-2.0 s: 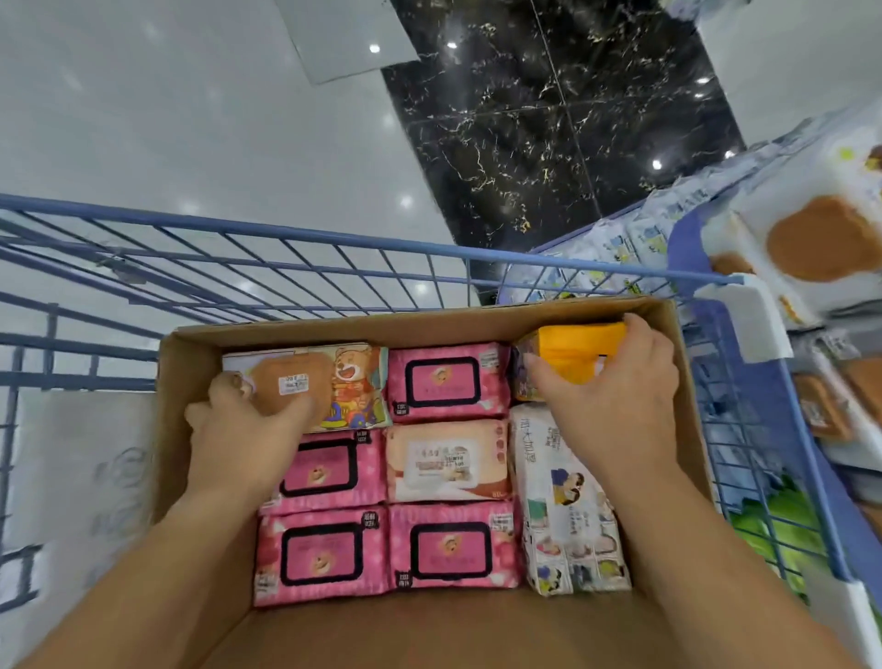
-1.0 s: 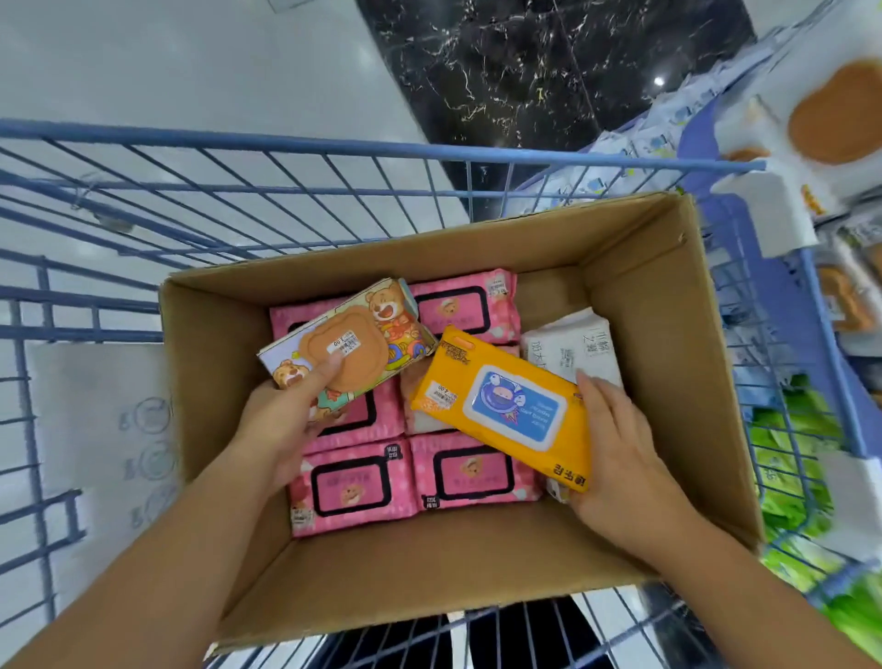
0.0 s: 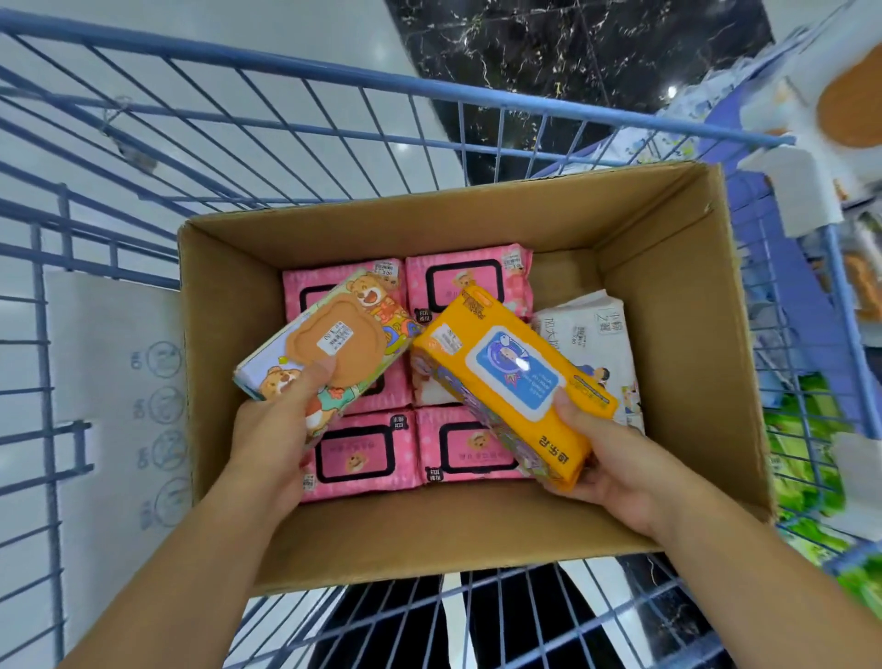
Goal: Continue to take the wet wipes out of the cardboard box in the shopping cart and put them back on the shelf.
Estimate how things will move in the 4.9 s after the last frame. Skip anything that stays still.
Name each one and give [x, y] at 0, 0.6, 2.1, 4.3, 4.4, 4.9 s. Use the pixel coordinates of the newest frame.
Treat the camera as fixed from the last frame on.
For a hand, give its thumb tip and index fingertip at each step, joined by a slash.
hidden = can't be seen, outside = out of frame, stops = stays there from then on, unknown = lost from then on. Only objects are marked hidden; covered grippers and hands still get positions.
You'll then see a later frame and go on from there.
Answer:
cartoon bear wipes pack with brown lid: [331, 348] [280, 373] hidden outside outside outside
yellow wipes pack with blue lid: [513, 382] [466, 398] hidden hidden hidden hidden
left hand: [332, 361]/[328, 365] [275, 392]/[239, 357] unknown
right hand: [551, 398]/[544, 406] [472, 354]/[505, 289] unknown

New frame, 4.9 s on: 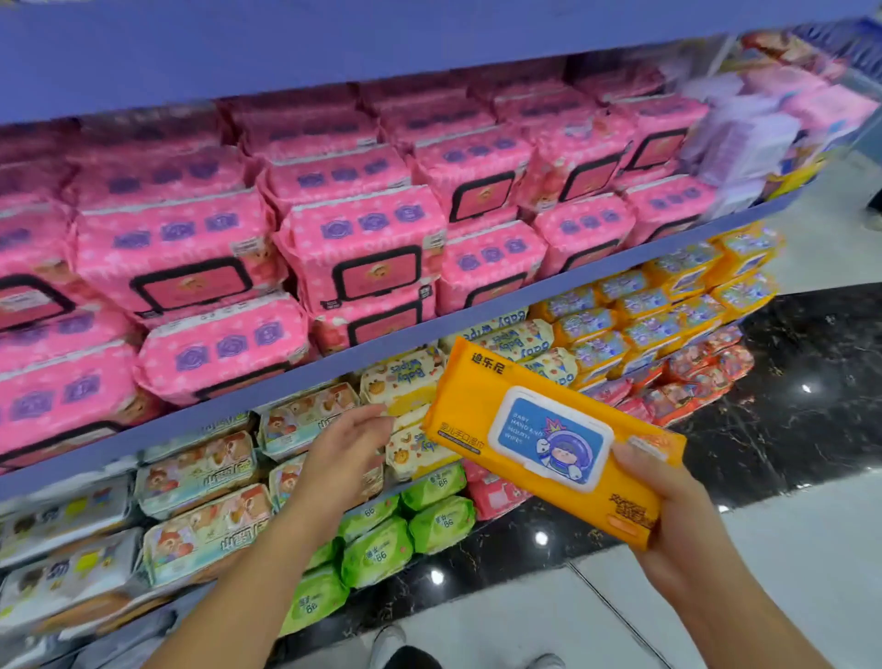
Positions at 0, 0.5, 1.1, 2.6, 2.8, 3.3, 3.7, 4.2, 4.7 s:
yellow wipes pack with blue lid: [554, 441] [872, 444] outside [720, 283] [726, 279] [741, 275] [741, 275] hidden hidden
left hand: [402, 418]/[397, 401] outside/[752, 366] outside/[843, 305] [707, 283]/[674, 284] [708, 277]/[682, 281] [769, 247]/[734, 261] [832, 293]/[775, 314] outside outside
right hand: [616, 455]/[597, 419] outside/[849, 413] outside [739, 279]/[725, 267] [743, 261]/[732, 257] [788, 241]/[765, 241] [800, 272]/[767, 275] [833, 491]/[763, 489] outside

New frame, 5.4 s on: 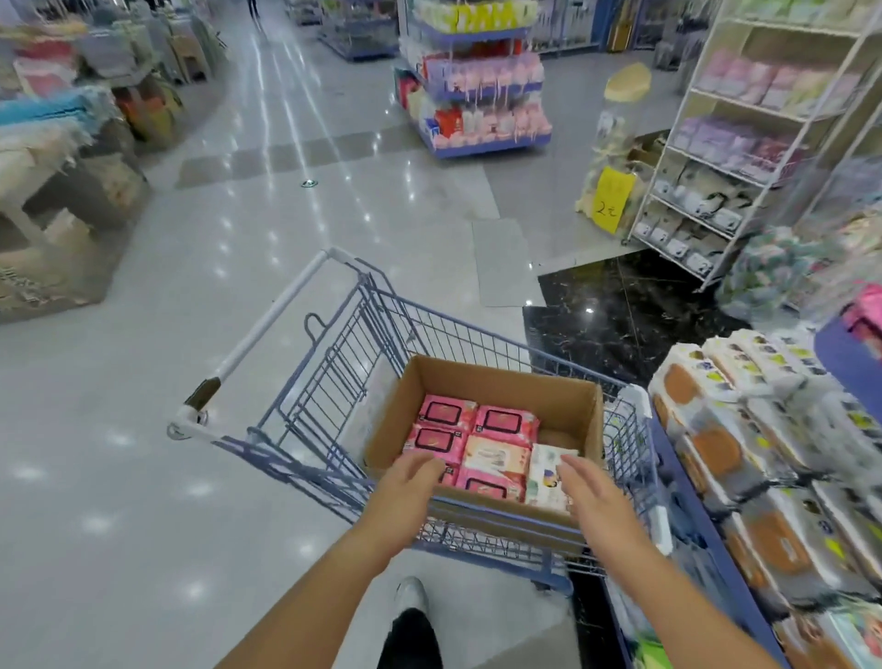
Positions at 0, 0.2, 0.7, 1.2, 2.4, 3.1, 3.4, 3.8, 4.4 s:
pink wipes pack with black-rimmed lid: [446, 412] [446, 412] [446, 412] [448, 413] [459, 408] [445, 344] [445, 285] [493, 174] outside
pink wipes pack with black-rimmed lid: [504, 423] [504, 423] [504, 423] [504, 424] [513, 428] [535, 382] [558, 336] [670, 271] outside
left hand: [436, 448]/[441, 446] [428, 397]/[431, 401] [436, 393]/[429, 399] [448, 407]/[429, 406] [467, 404]/[449, 409] [451, 345]/[442, 341] [441, 287]/[443, 286] [467, 156]/[506, 176] outside
right hand: [557, 458]/[555, 448] [533, 427]/[537, 427] [515, 406]/[523, 412] [509, 411]/[518, 417] [509, 410]/[517, 420] [542, 360]/[543, 362] [568, 312]/[564, 312] [689, 221]/[681, 227] unknown

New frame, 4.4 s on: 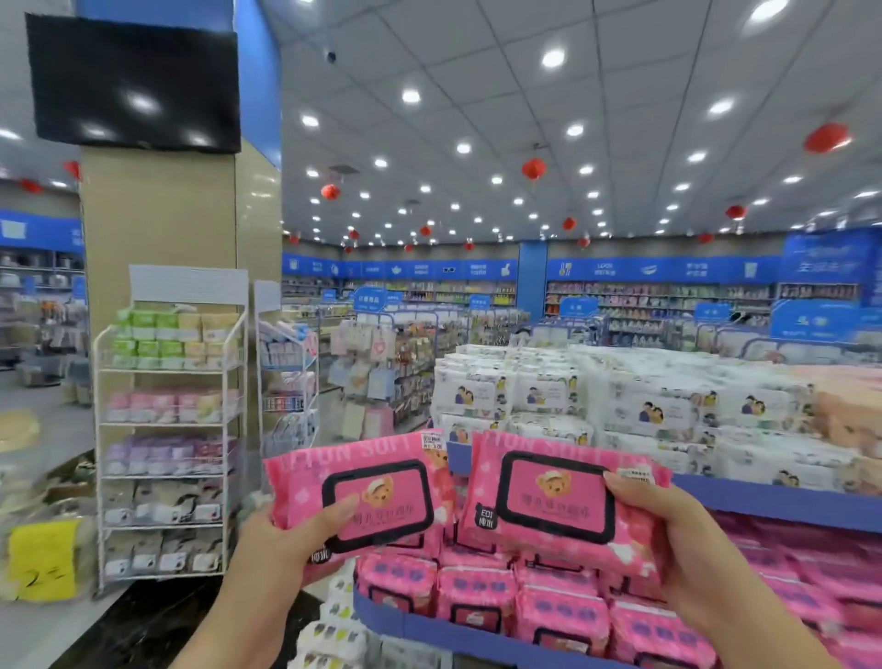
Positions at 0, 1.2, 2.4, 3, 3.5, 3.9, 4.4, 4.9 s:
pink wipes pack with black-rimmed lid: [364, 501] [420, 541] [404, 544] stops
pink wipes pack with black-rimmed lid: [565, 506] [519, 547] [493, 560] [484, 556] stops
left hand: [377, 536]/[362, 484] [412, 559]/[402, 518] [396, 560]/[379, 533] [437, 548]/[420, 546] outside outside outside outside
right hand: [598, 510]/[583, 488] [521, 544]/[534, 525] [508, 562]/[522, 531] [532, 561]/[530, 554] outside outside outside outside

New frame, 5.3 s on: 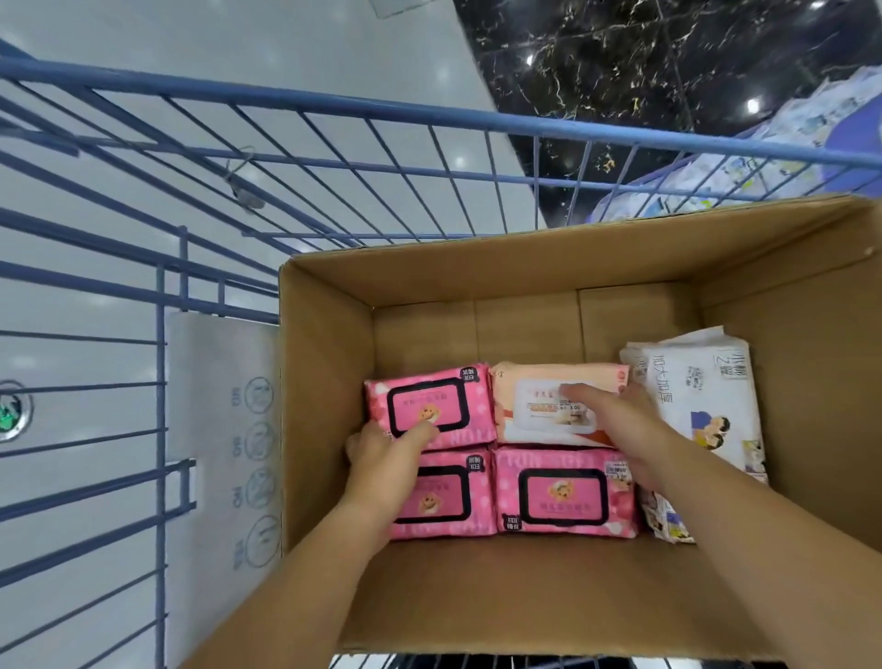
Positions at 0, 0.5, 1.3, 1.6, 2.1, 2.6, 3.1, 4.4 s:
pink wipes pack with black-rimmed lid: [430, 407] [431, 404] [454, 404] [450, 391] [443, 360] hidden hidden hidden
peach wipes pack with white lid: [558, 403] [563, 399] [579, 389] [582, 382] outside hidden hidden hidden
left hand: [437, 424]/[426, 423] [429, 398]/[435, 407] [470, 406]/[420, 418] [465, 390]/[431, 396] [482, 430]/[426, 321] unknown
right hand: [558, 383]/[584, 380] [570, 404]/[579, 384] [558, 389]/[609, 365] [563, 379]/[600, 356] outside unknown

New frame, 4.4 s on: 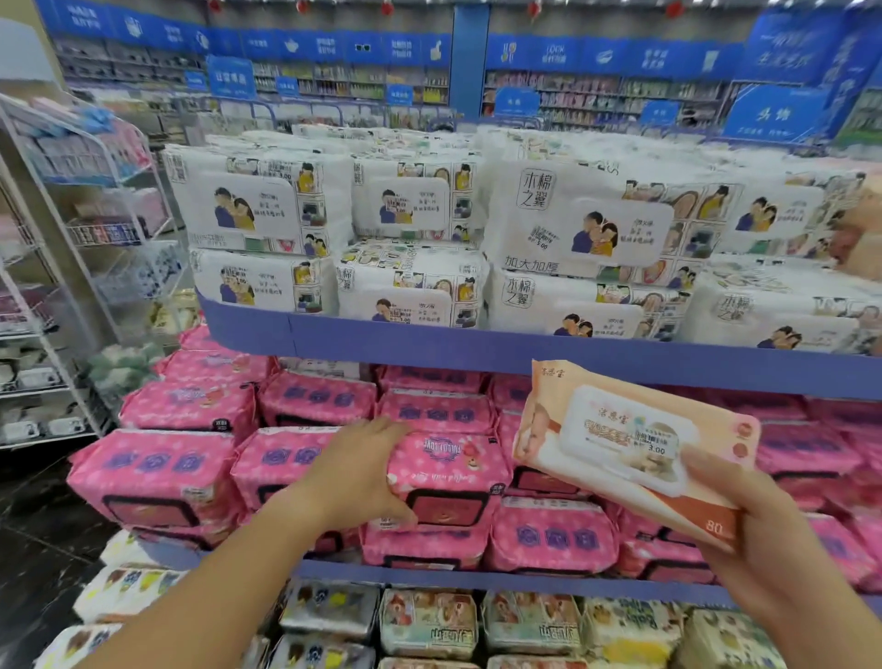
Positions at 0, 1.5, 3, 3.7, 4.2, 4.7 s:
peach wipes pack with white lid: [634, 451] outside outside outside outside outside
left hand: [423, 518]/[414, 416] outside outside outside outside outside
right hand: [681, 461]/[651, 428] outside outside outside outside outside

